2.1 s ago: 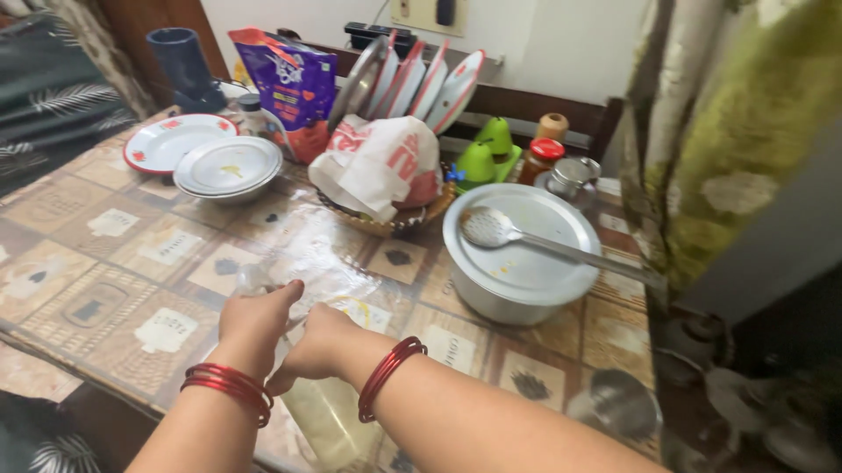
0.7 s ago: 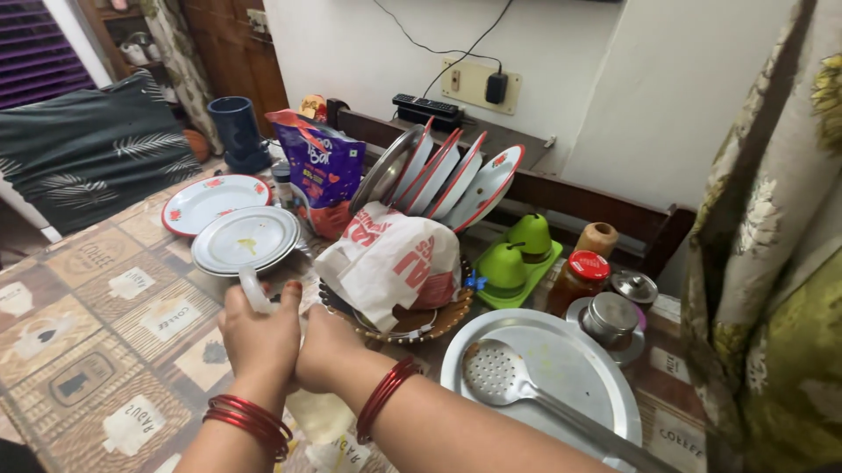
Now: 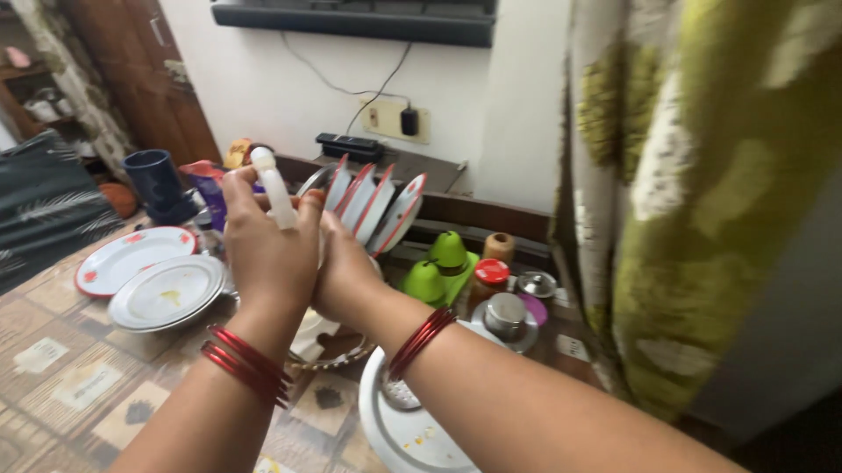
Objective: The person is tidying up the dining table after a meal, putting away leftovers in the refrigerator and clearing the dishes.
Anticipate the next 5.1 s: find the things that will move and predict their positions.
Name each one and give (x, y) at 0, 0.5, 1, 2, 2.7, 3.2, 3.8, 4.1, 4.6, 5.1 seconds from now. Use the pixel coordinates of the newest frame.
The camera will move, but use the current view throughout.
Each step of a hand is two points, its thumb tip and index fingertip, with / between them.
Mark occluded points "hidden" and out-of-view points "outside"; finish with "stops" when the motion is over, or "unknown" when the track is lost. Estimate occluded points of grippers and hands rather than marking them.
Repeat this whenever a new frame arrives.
clear spray bottle with white nozzle: (292, 250) (493, 238) (598, 298) (575, 347) stops
left hand: (316, 193)/(261, 175) (516, 196)/(461, 166) (622, 263)/(569, 227) (590, 345)/(558, 296) (545, 312)/(526, 287) (270, 434)/(266, 401) outside outside outside outside
right hand: (268, 265)/(281, 207) (457, 273)/(479, 191) (574, 326)/(570, 255) (565, 383)/(559, 331) (545, 322)/(570, 290) (286, 433)/(285, 404) outside outside outside outside

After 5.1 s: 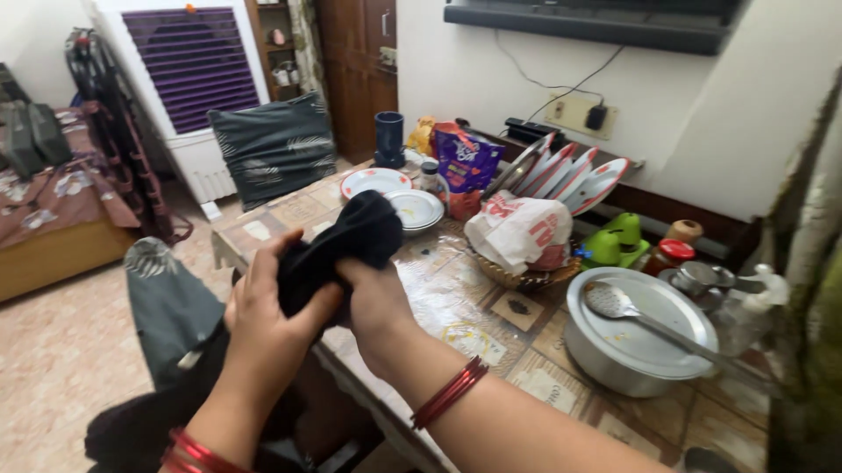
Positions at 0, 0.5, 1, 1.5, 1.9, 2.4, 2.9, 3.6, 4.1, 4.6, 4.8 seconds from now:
black cloth: (322, 269) (419, 300) (513, 314) (496, 376) (474, 349) (437, 310) (435, 264) (371, 232) (335, 224) (323, 229) (312, 226)
left hand: (334, 288)/(297, 237) (352, 284)/(342, 262) (452, 290)/(429, 259) (423, 322)/(406, 311) (406, 338)/(397, 328) (362, 316)/(356, 308) (328, 293)/(316, 290) (311, 250)/(294, 246) (302, 240)/(285, 236) (297, 236)/(273, 233) (296, 236)/(272, 233)
right hand: (339, 265)/(332, 252) (455, 270)/(510, 244) (467, 315)/(490, 233) (459, 368)/(483, 293) (441, 397)/(444, 340) (396, 325)/(403, 291) (413, 274)/(421, 251) (356, 245)/(360, 225) (318, 249)/(314, 229) (295, 257)/(283, 240) (300, 256)/(285, 240)

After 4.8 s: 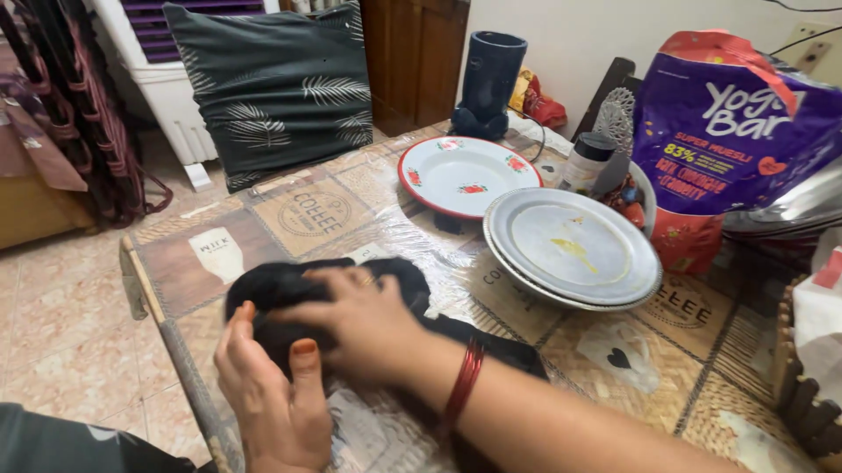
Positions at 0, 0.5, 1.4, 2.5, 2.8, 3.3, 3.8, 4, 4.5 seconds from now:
black cloth: (355, 313) (335, 254) (381, 356) (462, 471) (416, 372) (438, 416) outside (627, 445) outside
left hand: (309, 344)/(243, 309) (294, 335)/(226, 309) (293, 340)/(231, 303) (315, 415)/(305, 417) (297, 318)/(287, 318) (302, 392)/(302, 375) outside outside/(530, 443) (585, 439)/(536, 402)
right hand: (312, 362)/(276, 318) (245, 272)/(245, 220) (325, 416)/(301, 374) outside (344, 409)/(317, 361) (366, 464)/(330, 424) outside (571, 435)/(551, 389) outside/(632, 470)

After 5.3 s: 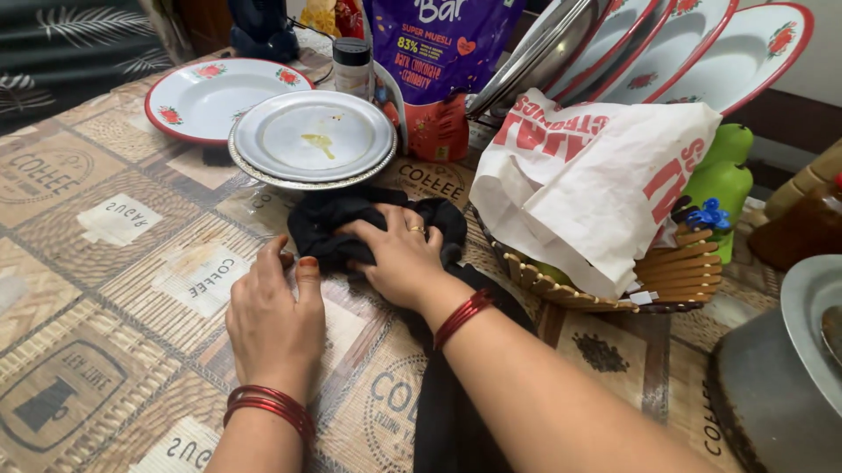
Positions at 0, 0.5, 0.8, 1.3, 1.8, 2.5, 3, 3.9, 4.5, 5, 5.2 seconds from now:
black cloth: (401, 256) (433, 354) (427, 329) outside (358, 430) outside outside outside outside outside outside
left hand: (310, 260)/(283, 240) (299, 271)/(283, 255) (272, 339)/(278, 326) (146, 420)/(181, 398) (53, 467)/(129, 426) outside outside outside outside outside outside
right hand: (352, 272)/(343, 233) (392, 399)/(370, 347) (368, 348)/(354, 300) outside outside/(221, 429) outside outside outside outside outside outside

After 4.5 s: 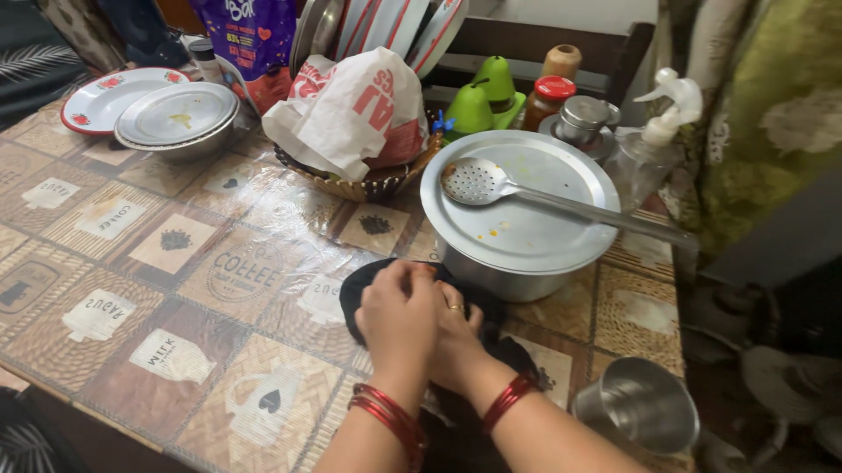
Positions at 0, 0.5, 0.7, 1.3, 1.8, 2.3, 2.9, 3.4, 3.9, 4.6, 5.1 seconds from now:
black cloth: (428, 322) (423, 357) (422, 360) (421, 366) (594, 391) (627, 392) (629, 395) (616, 341) (617, 378) (604, 332) (612, 333)
steel cup: (635, 407) (635, 407) (624, 404) (622, 378) (602, 314) (610, 306) (560, 313) (539, 311) (543, 310) (541, 309) (568, 303)
left hand: (418, 264)/(420, 272) (573, 341)/(536, 324) (588, 360)/(562, 346) (589, 346)/(579, 358) (567, 293)/(559, 305) (577, 293)/(566, 298) (530, 304)/(522, 319) (511, 311)/(501, 326) (528, 314)/(500, 333) (540, 308)/(482, 318) (602, 315)/(557, 276)
right hand: (396, 337)/(409, 281) (432, 382)/(407, 351) (436, 409)/(405, 359) (433, 417)/(408, 366) (565, 383)/(556, 336) (607, 421)/(603, 369) (606, 432)/(606, 375) (599, 329)/(604, 291) (599, 412)/(602, 359) (586, 339)/(589, 298) (574, 336)/(586, 303)

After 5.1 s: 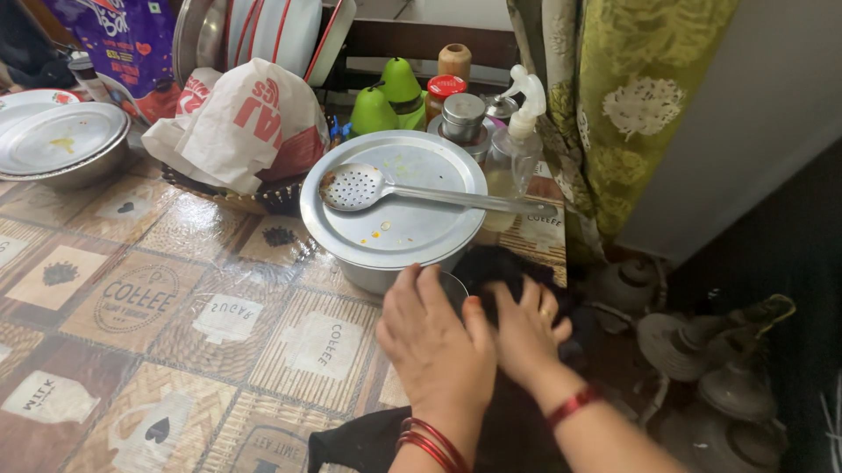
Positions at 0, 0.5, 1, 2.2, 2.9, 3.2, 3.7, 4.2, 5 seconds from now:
black cloth: (513, 315) (521, 322) (520, 288) (520, 293) (518, 353) (484, 405) (434, 414) (359, 401) (220, 334)
steel cup: (445, 292) (442, 290) (438, 286) (442, 291) (394, 334) (358, 362) (296, 390) (191, 376) outside
left hand: (468, 299)/(425, 266) (489, 307)/(445, 267) (476, 302)/(445, 261) (477, 301)/(447, 260) (429, 356)/(390, 305) (398, 377)/(336, 332) (338, 403)/(268, 368) (244, 383)/(143, 349) (42, 345)/outside
right hand: (478, 322)/(490, 289) (495, 347)/(497, 310) (497, 293)/(506, 260) (501, 313)/(505, 278) (485, 373)/(495, 335) outside/(435, 386) outside/(362, 430) (302, 445)/(314, 380) (164, 378)/(178, 323)

